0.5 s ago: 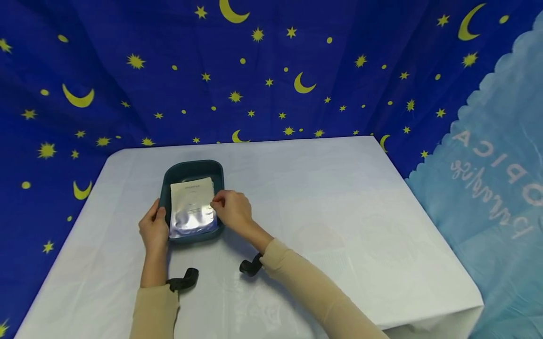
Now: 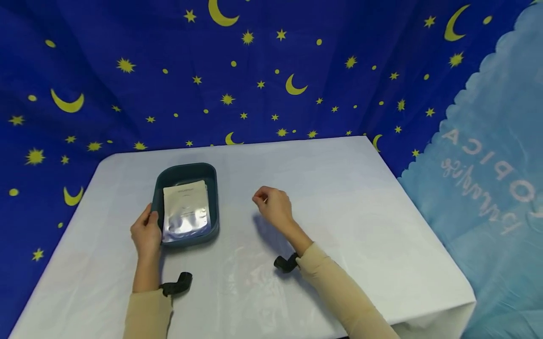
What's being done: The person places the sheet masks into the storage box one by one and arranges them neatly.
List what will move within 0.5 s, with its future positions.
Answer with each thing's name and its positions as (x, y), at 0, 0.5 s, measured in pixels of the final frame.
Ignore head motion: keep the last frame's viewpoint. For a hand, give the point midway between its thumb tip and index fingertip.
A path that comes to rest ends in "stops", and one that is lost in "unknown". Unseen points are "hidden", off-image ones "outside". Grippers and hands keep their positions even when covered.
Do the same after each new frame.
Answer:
left hand: (146, 209) (166, 193)
right hand: (251, 198) (300, 188)

